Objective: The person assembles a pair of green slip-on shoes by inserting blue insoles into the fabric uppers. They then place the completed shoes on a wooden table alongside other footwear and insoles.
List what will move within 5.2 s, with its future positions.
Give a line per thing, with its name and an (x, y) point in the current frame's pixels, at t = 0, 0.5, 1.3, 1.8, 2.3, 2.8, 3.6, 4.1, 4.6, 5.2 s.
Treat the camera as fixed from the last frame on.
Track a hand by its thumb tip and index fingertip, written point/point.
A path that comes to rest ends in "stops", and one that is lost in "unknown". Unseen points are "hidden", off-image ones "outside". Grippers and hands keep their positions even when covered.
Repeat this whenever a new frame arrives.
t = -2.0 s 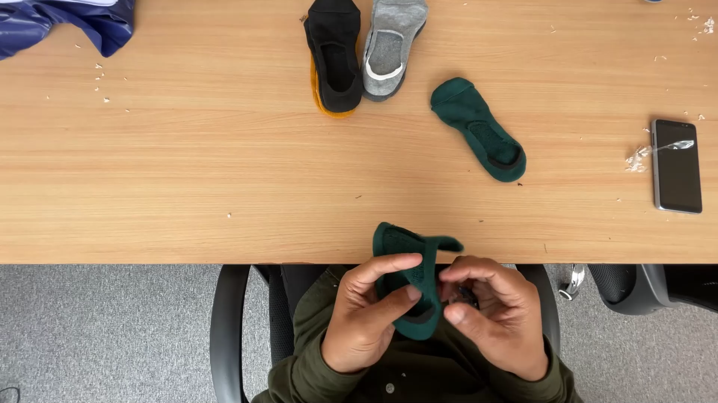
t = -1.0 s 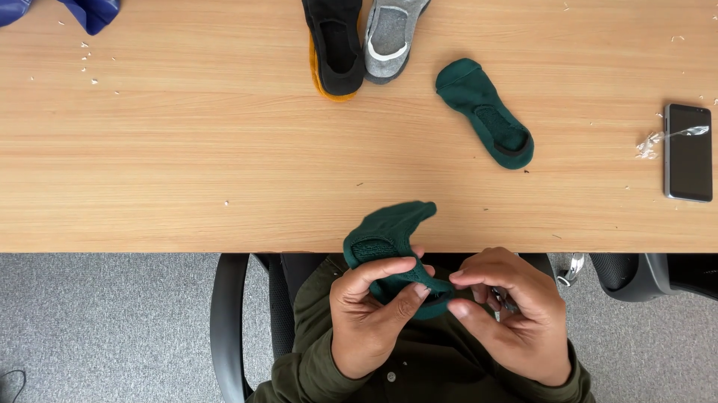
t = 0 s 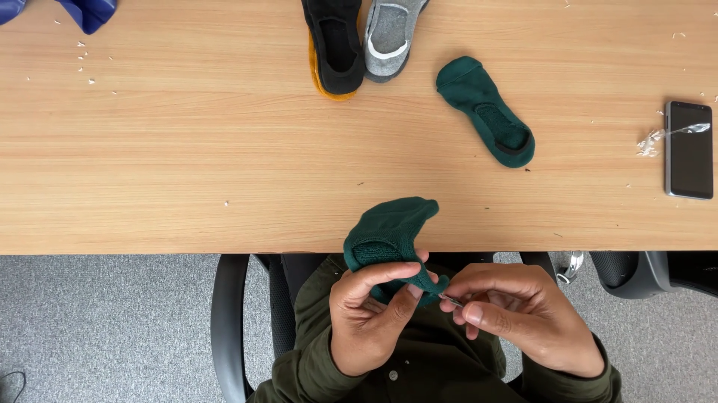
dark green no-show sock: (390, 243) (403, 252) (410, 257) (411, 258) (409, 257) (414, 258) (407, 256) (405, 257) (394, 253) (394, 252)
small metal thread snips: (462, 306) (462, 318) (456, 327) (453, 327) (457, 329) (454, 331) (454, 326) (452, 322) (454, 321) (452, 314)
left hand: (418, 285)/(419, 271) (415, 291)/(417, 289) (419, 295)/(426, 296) (421, 296)/(427, 298) (418, 295)/(424, 300) (422, 299)/(429, 306) (420, 298)/(430, 301) (423, 303)/(431, 303) (410, 290)/(423, 295) (418, 295)/(429, 294)
right hand: (467, 306)/(443, 294) (468, 322)/(445, 312) (460, 326)/(441, 320) (454, 326)/(440, 324) (463, 330)/(443, 321) (460, 332)/(444, 327) (456, 327)/(447, 328) (456, 324)/(445, 322) (456, 326)/(444, 320) (457, 316)/(442, 311)

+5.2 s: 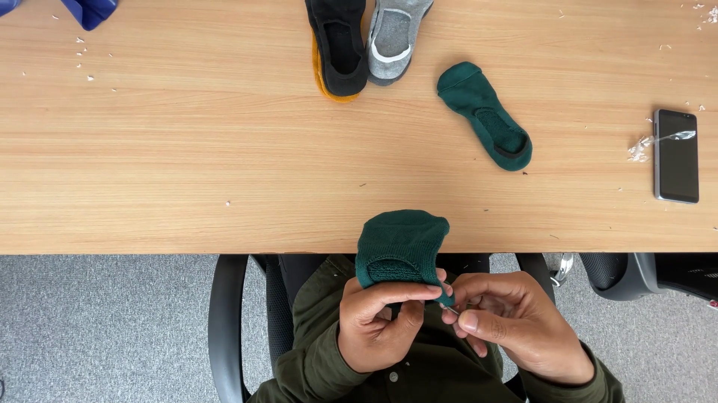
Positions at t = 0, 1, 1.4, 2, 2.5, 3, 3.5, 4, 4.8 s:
dark green no-show sock: (401, 252) (397, 252) (396, 253) (395, 253) (385, 245) (392, 250) (392, 251) (393, 251) (399, 247)
small metal thread snips: (457, 313) (454, 314) (455, 312) (453, 310) (470, 312) (459, 307) (457, 310) (455, 309) (482, 286)
left hand: (425, 294)/(436, 293) (425, 294)/(435, 291) (423, 291)/(434, 290) (425, 293)/(435, 289) (413, 284)/(420, 271) (422, 284)/(430, 282) (420, 286)/(429, 284) (421, 287)/(431, 283) (421, 296)/(433, 261)
right hand: (461, 315)/(446, 310) (457, 316)/(446, 315) (459, 315)/(447, 309) (456, 311)/(447, 308) (479, 314)/(456, 300) (461, 310)/(443, 302) (461, 311)/(443, 304) (459, 310)/(445, 305) (447, 287)/(449, 267)

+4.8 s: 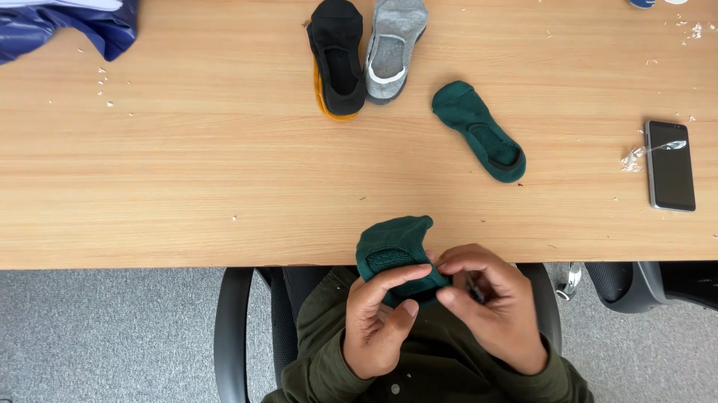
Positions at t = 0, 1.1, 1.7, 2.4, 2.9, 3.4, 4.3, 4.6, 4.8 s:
dark green no-show sock: (395, 254) (407, 235) (413, 242) (407, 245) (404, 238) (432, 248) (404, 248) (401, 238) (413, 251)
small metal thread snips: (476, 291) (469, 278) (476, 291) (504, 273) (523, 261) (499, 242) (448, 275) (451, 269) (465, 241)
left hand: (415, 300)/(426, 267) (410, 272)/(396, 209) (413, 286)/(403, 212) (404, 284)/(393, 207) (408, 274)/(359, 205) (410, 266)/(386, 205) (394, 239)/(404, 220) (397, 240)/(395, 240) (397, 241)/(407, 250)
right hand: (441, 293)/(444, 273) (471, 285)/(443, 249) (441, 292)/(444, 268) (440, 301)/(445, 284) (483, 269)/(498, 217) (475, 228)/(473, 263) (415, 260)/(420, 240) (430, 252)/(431, 239) (450, 230)/(442, 234)

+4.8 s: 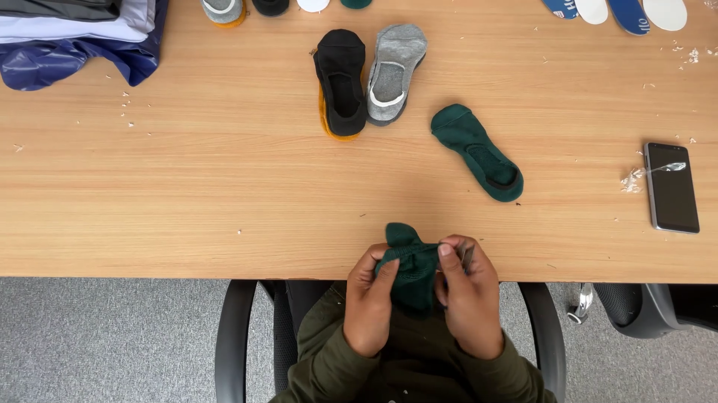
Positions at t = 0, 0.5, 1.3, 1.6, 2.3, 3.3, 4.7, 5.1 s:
dark green no-show sock: (411, 266) (413, 304) (429, 323) (427, 323) (424, 307) (388, 264) (383, 263) (382, 263)
small metal thread snips: (462, 259) (456, 281) (450, 269) (463, 281) (448, 265) (451, 298) (446, 298) (441, 299)
left hand: (395, 257)/(405, 266) (393, 268)/(392, 288) (399, 287)/(437, 284) (390, 281)/(428, 286) (386, 273)/(422, 267) (401, 288)/(390, 261) (396, 285)/(388, 260) (396, 288)/(385, 258)
right hand: (447, 247)/(439, 250) (422, 292)/(423, 296) (438, 265)/(443, 296) (480, 278)/(447, 280) (449, 269)/(454, 290) (425, 298)/(431, 276) (415, 294)/(415, 286) (416, 304)/(420, 283)

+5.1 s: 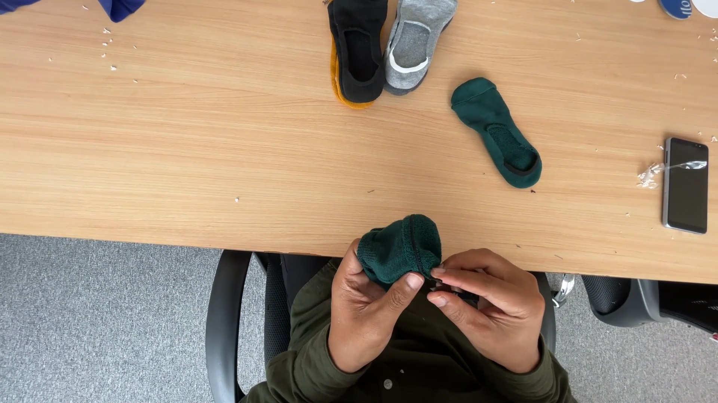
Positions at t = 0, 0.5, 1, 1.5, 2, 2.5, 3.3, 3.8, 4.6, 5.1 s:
dark green no-show sock: (401, 251) (401, 253) (402, 254) (403, 255) (401, 255) (398, 255) (399, 253) (398, 255) (397, 256) (415, 270)
small metal thread snips: (460, 292) (459, 290) (459, 290) (458, 291) (457, 292) (457, 291) (457, 291) (461, 293) (468, 291) (465, 264)
left hand: (414, 279)/(404, 245) (419, 280)/(407, 246) (418, 281)/(407, 249) (420, 282)/(407, 251) (419, 281)/(406, 252) (416, 282)/(403, 250) (416, 278)/(407, 251) (419, 282)/(408, 255) (415, 280)/(405, 254) (363, 264)/(415, 231)
right hand: (432, 295)/(439, 274) (429, 294)/(440, 277) (428, 294)/(438, 279) (430, 294)/(440, 282) (427, 296)/(436, 282) (430, 297)/(438, 283) (429, 296)/(438, 282) (430, 297)/(437, 282) (448, 299)/(453, 279) (458, 276)/(462, 254)

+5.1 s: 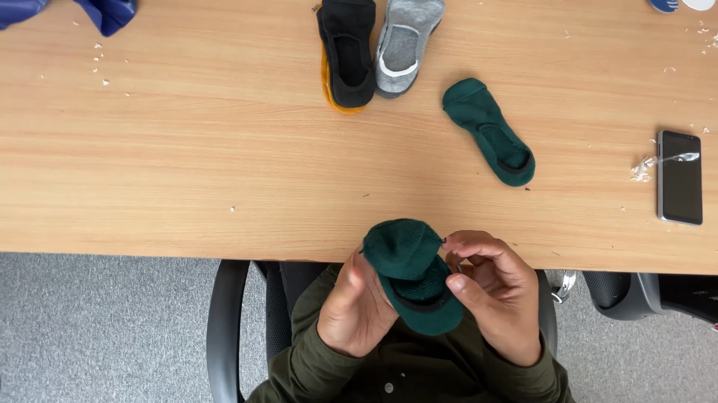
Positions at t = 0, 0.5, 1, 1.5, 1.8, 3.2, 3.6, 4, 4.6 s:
dark green no-show sock: (411, 272) (404, 282) (403, 282) (401, 284) (404, 283) (401, 252) (424, 267) (417, 243) (408, 244)
small metal thread snips: (460, 264) (457, 272) (458, 275) (455, 279) (471, 261) (446, 271) (467, 260) (485, 250) (498, 240)
left hand: (358, 268)/(409, 233) (413, 280)/(396, 254) (416, 281)/(397, 256) (413, 280)/(395, 255) (413, 278)/(400, 260) (386, 234)/(374, 264) (404, 263)/(410, 237) (359, 228)/(356, 227) (355, 211)/(339, 231)
right hand: (453, 277)/(457, 255) (435, 282)/(446, 258) (436, 281)/(445, 265) (432, 285)/(440, 272) (459, 268)/(462, 250) (407, 270)/(437, 273) (435, 252)/(457, 274) (469, 245)/(465, 236) (459, 243)/(463, 241)

